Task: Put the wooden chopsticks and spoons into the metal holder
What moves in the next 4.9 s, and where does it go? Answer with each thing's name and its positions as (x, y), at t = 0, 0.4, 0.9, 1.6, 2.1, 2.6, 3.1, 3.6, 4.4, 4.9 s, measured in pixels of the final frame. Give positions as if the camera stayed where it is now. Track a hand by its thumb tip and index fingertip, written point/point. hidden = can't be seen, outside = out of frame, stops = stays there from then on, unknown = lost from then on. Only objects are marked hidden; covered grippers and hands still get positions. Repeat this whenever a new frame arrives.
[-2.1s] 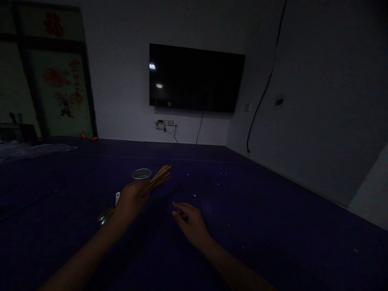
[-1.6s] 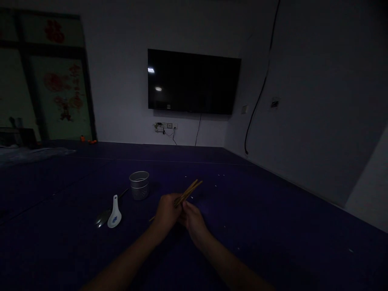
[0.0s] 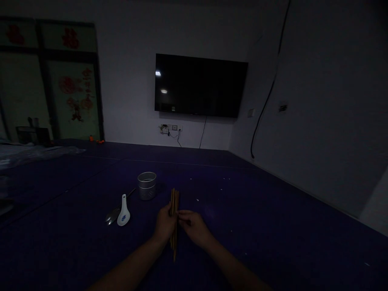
left hand: (176, 213)/(179, 204) (175, 214)/(180, 208) (173, 210)/(179, 211) (173, 209)/(177, 211) (174, 212)/(174, 217) (173, 213)/(174, 214) (175, 213)/(175, 213) (173, 215)/(175, 213) (171, 214)/(172, 216) (170, 215)/(171, 217)
right hand: (179, 222)/(169, 221) (177, 224)/(168, 224) (172, 231)/(167, 217) (174, 230)/(169, 216) (173, 231)/(167, 221) (176, 223)/(171, 220) (177, 227)/(169, 226) stops

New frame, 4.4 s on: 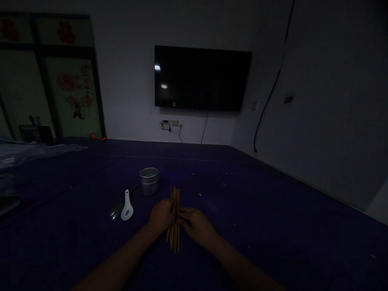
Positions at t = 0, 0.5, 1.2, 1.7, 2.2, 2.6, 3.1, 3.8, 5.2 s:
right hand: (179, 221)/(170, 218) (179, 222)/(170, 220) (179, 222)/(170, 221) (179, 222)/(170, 219) (177, 226)/(170, 219) (173, 231)/(172, 212) stops

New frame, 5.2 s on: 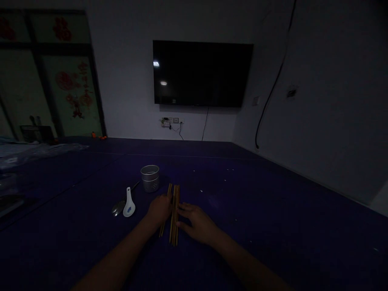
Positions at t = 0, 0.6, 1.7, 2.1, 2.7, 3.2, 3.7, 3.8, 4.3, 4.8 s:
left hand: (171, 204)/(172, 201) (171, 203)/(171, 202) (168, 202)/(164, 206) (169, 202)/(165, 205) (176, 202)/(172, 208) (181, 206)/(180, 211) (179, 205)/(177, 206) (178, 203)/(176, 202) (178, 203)/(175, 203) (177, 203)/(175, 205)
right hand: (176, 225)/(170, 213) (175, 226)/(171, 212) (175, 227)/(170, 212) (175, 226)/(171, 210) (176, 223)/(171, 213) (187, 209)/(178, 203) (188, 213)/(173, 209) (188, 213)/(172, 206) (182, 216)/(174, 218) (176, 223)/(173, 213)

